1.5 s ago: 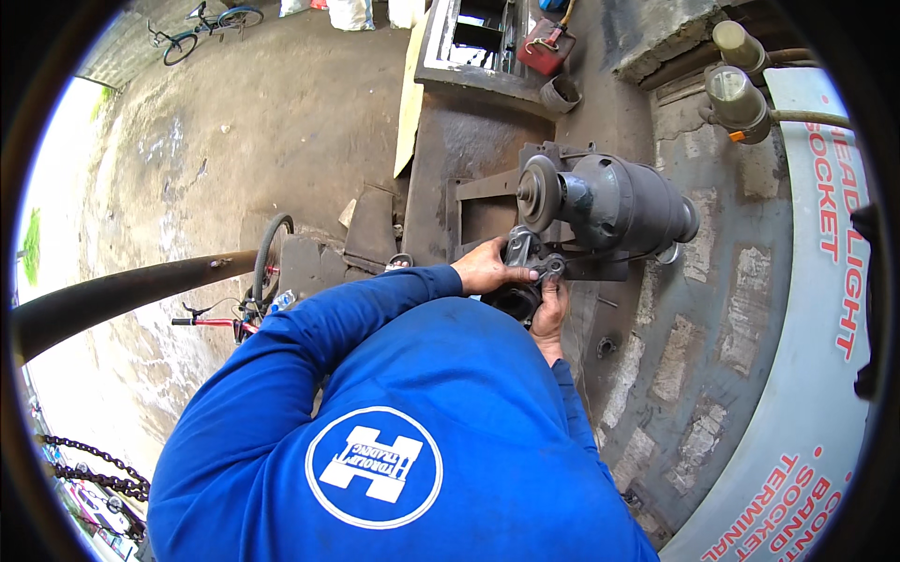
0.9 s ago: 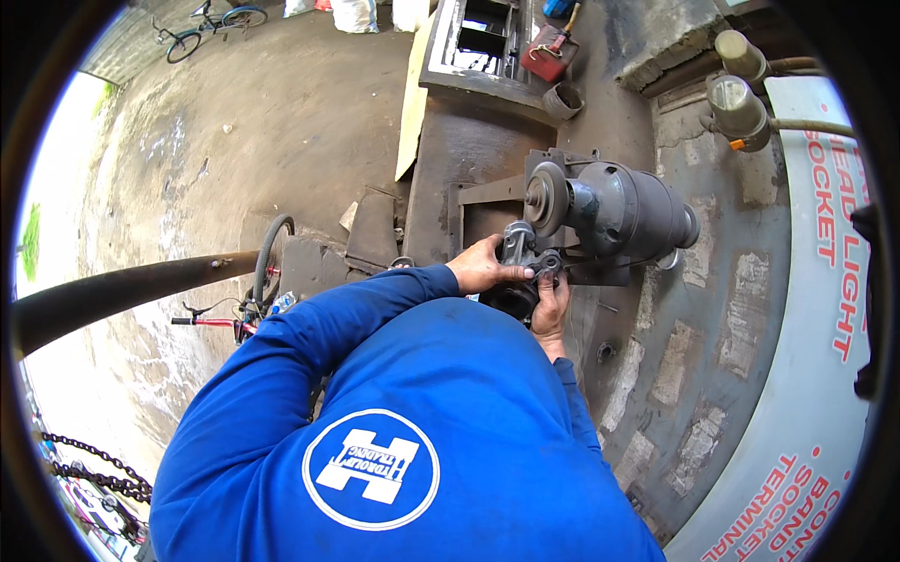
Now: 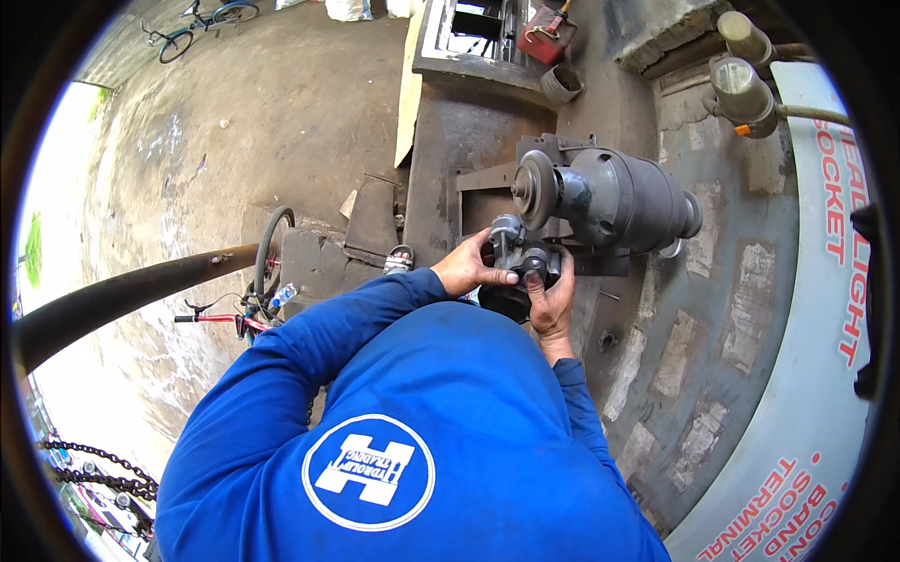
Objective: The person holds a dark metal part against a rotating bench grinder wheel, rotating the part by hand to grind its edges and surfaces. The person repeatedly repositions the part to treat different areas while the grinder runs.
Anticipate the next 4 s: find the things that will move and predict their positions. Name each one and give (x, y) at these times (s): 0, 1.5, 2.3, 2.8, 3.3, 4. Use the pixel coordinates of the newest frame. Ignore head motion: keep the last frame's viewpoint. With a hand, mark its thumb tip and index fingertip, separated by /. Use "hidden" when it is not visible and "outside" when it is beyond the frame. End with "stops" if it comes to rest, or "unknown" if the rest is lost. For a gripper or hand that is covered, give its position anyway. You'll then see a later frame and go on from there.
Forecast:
left hand: (516, 282)/(514, 237) (531, 276)/(510, 242) (514, 296)/(502, 241) (524, 286)/(478, 232) (544, 279)/(484, 243) (516, 286)/(467, 233)
right hand: (525, 273)/(551, 244) (563, 267)/(532, 247) (556, 270)/(532, 254) (549, 226)/(517, 219) (549, 217)/(515, 222) (534, 231)/(500, 227)

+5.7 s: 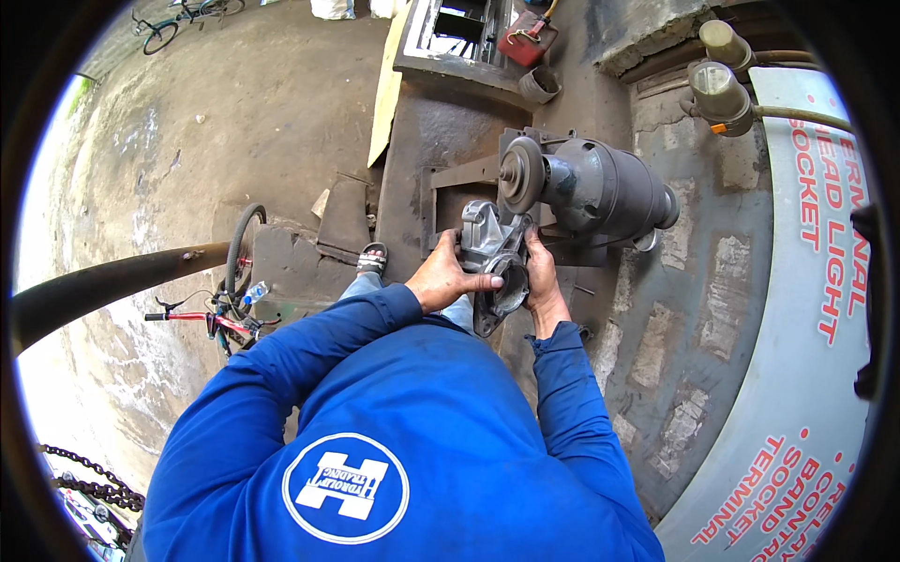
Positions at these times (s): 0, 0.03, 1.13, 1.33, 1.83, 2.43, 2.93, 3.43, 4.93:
dark gray cast metal housing: (495, 259) (494, 259) (499, 256) (500, 258) (497, 241) (490, 228) (487, 238) (484, 219) (480, 225)
left hand: (501, 284)/(466, 237) (501, 283)/(466, 235) (489, 288)/(493, 243) (492, 279)/(501, 241) (504, 244)/(500, 221) (500, 226)/(494, 211) (500, 246)/(486, 214) (498, 228)/(487, 202) (491, 246)/(465, 201)
right hand: (530, 225)/(499, 221) (529, 225)/(499, 220) (486, 272)/(534, 230) (509, 274)/(543, 240) (520, 245)/(510, 230) (515, 227)/(495, 223) (513, 245)/(495, 233) (506, 232)/(487, 225) (493, 247)/(477, 236)

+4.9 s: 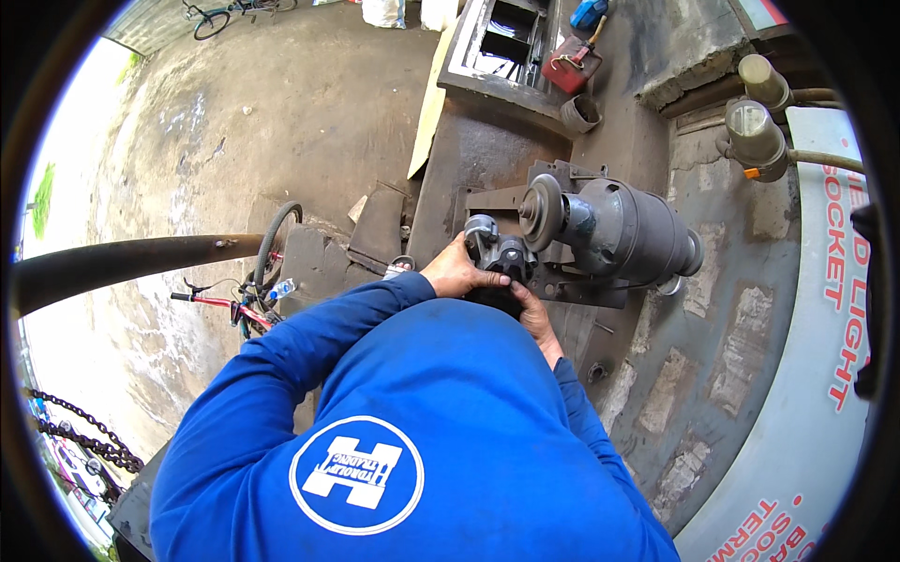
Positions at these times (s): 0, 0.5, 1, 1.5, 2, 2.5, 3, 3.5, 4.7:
left hand: (506, 285)/(488, 236) (498, 278)/(470, 229) (496, 275)/(469, 228) (496, 271)/(472, 222) (490, 289)/(466, 235) (494, 276)/(470, 229) (496, 273)/(475, 229) (505, 274)/(491, 228) (494, 272)/(482, 227)
right hand: (510, 285)/(497, 272) (511, 285)/(499, 269) (511, 283)/(497, 268) (512, 277)/(497, 267) (507, 298)/(501, 275) (510, 284)/(502, 264) (513, 280)/(505, 263) (523, 281)/(517, 267) (515, 278)/(508, 267)

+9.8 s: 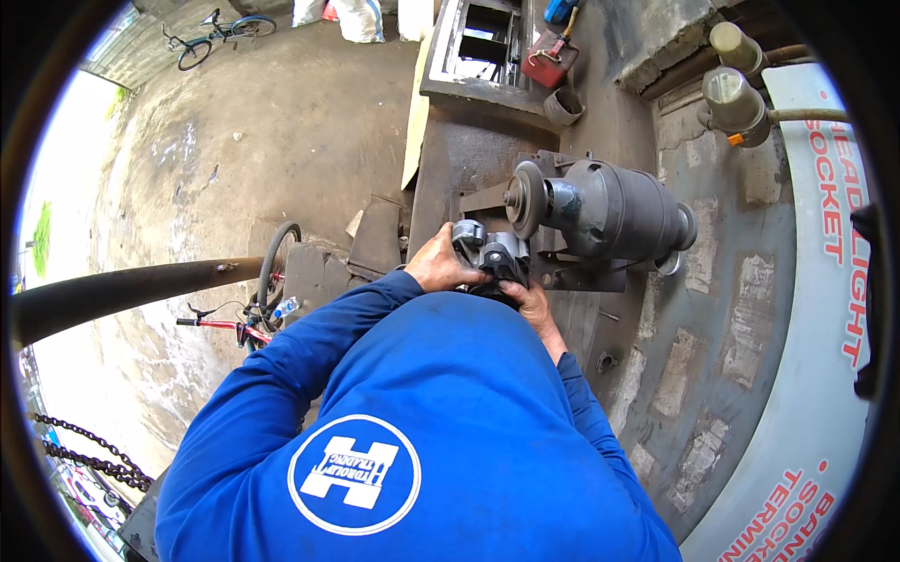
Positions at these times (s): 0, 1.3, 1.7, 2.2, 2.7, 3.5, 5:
dark gray cast metal housing: (494, 257) (504, 273) (498, 293) (515, 305) (514, 276) (503, 281) (506, 264)
left hand: (484, 278)/(458, 233) (492, 302)/(481, 240) (493, 299)/(498, 278) (518, 299)/(534, 278) (518, 266)/(529, 261) (489, 257)/(517, 263) (487, 215)/(516, 241)
right hand: (503, 282)/(499, 265) (505, 305)/(531, 264) (482, 327)/(529, 300) (553, 297)/(531, 287) (535, 273)/(532, 259) (527, 291)/(535, 278) (485, 276)/(519, 256)

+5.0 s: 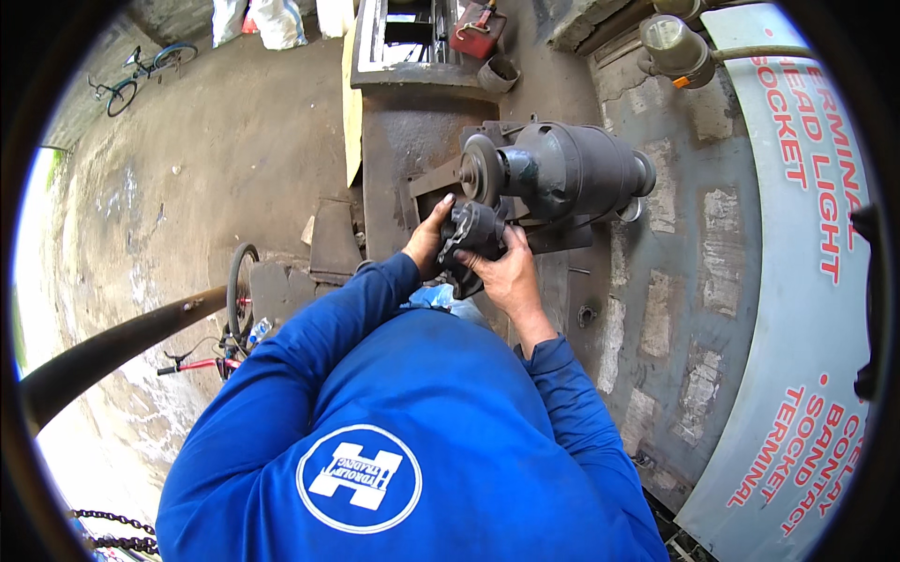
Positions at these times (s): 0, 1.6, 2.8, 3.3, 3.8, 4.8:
dark gray cast metal housing: (471, 240) (476, 247) (481, 256) (487, 242) (503, 261) (480, 244)
left hand: (443, 195)/(476, 216) (450, 198)/(463, 222) (439, 214)/(447, 226) (447, 197)/(456, 210) (482, 281)/(469, 236) (468, 257)/(460, 219)
right hand: (454, 257)/(483, 230) (469, 267)/(477, 242) (477, 290)/(486, 240) (490, 269)/(489, 240) (530, 283)/(511, 247) (513, 230)/(479, 222)

